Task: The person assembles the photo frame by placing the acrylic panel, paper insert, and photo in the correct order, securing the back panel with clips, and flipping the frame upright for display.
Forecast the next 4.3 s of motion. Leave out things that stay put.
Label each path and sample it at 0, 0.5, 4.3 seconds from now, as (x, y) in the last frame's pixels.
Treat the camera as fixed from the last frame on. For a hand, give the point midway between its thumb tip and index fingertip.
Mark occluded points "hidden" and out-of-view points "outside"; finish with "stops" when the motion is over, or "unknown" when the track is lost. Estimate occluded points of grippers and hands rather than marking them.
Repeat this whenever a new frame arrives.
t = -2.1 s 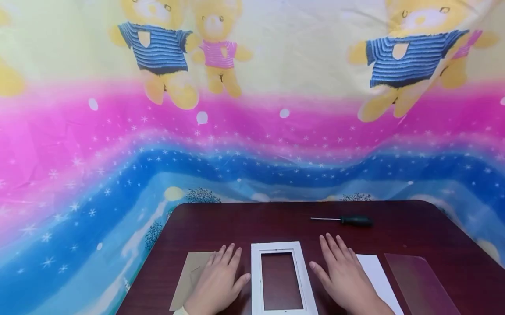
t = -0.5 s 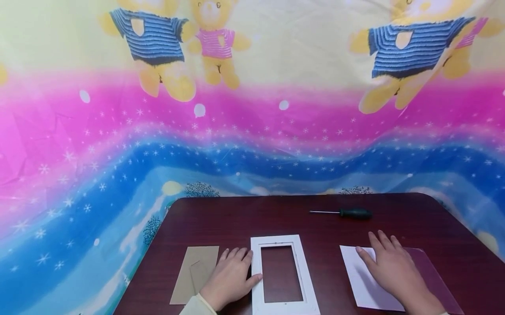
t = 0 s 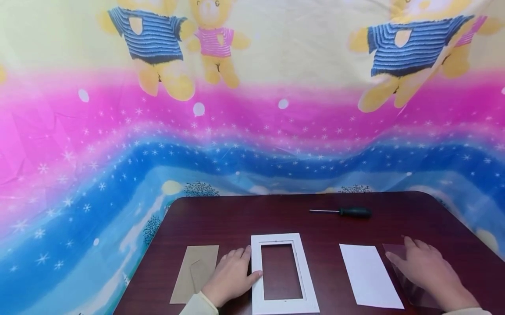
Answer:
clear acrylic panel: (417, 277) (416, 275) (411, 260)
right hand: (400, 250) (423, 272) (438, 259)

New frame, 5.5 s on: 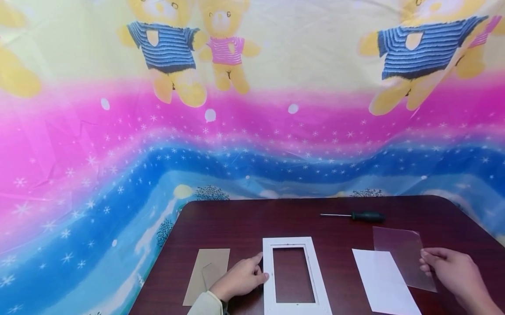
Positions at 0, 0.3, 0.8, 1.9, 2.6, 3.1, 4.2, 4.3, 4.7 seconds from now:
clear acrylic panel: (403, 259) (393, 257) (381, 255) (354, 257) (339, 260) (334, 263) (310, 268) (308, 268) (306, 269)
right hand: (429, 254) (418, 250) (405, 248) (378, 249) (361, 251) (353, 254) (329, 259) (328, 261) (324, 262)

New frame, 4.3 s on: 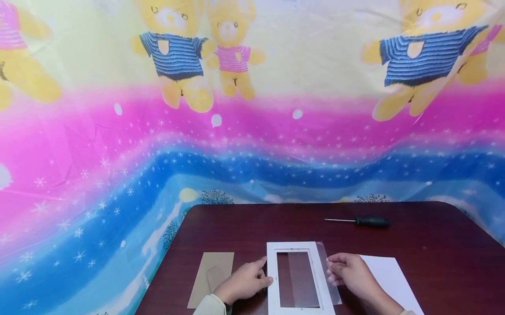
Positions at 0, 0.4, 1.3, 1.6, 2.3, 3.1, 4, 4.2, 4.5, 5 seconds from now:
clear acrylic panel: (312, 273) (310, 273) (298, 277) stops
right hand: (332, 265) (328, 266) (319, 268) (317, 267) (316, 267) (313, 267) (315, 269) (315, 269) (314, 272) (313, 275)

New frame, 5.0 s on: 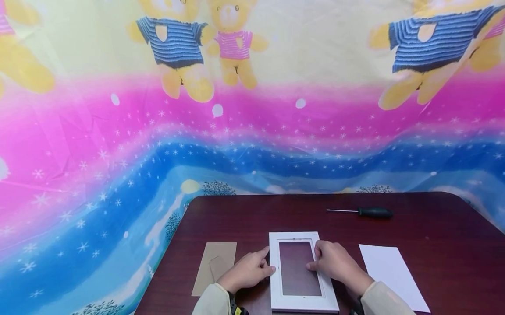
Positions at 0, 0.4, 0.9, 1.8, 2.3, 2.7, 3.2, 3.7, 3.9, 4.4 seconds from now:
right hand: (315, 265) (314, 265) (316, 265) (335, 261) (346, 259) (358, 259) (381, 266) (404, 280) stops

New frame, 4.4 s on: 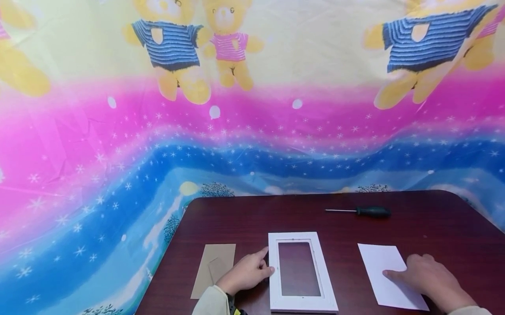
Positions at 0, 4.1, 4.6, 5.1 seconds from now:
white paper sheet: (391, 276) (388, 267) stops
right hand: (403, 279) (405, 263) (402, 260) (402, 257)

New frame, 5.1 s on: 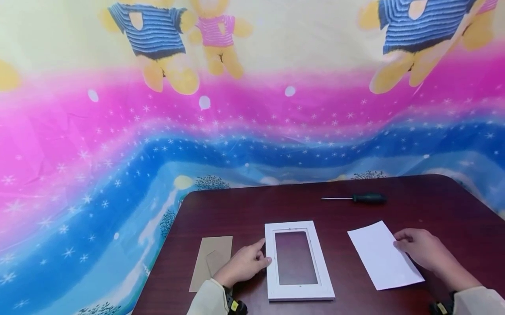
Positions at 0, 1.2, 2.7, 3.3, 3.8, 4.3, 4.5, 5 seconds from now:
white paper sheet: (384, 255) (381, 250) (375, 264) (368, 266) (351, 255) (318, 247) (308, 247) (298, 250)
right hand: (397, 243) (390, 230) (362, 250) (351, 254) (336, 244) (306, 234) (296, 235) (287, 239)

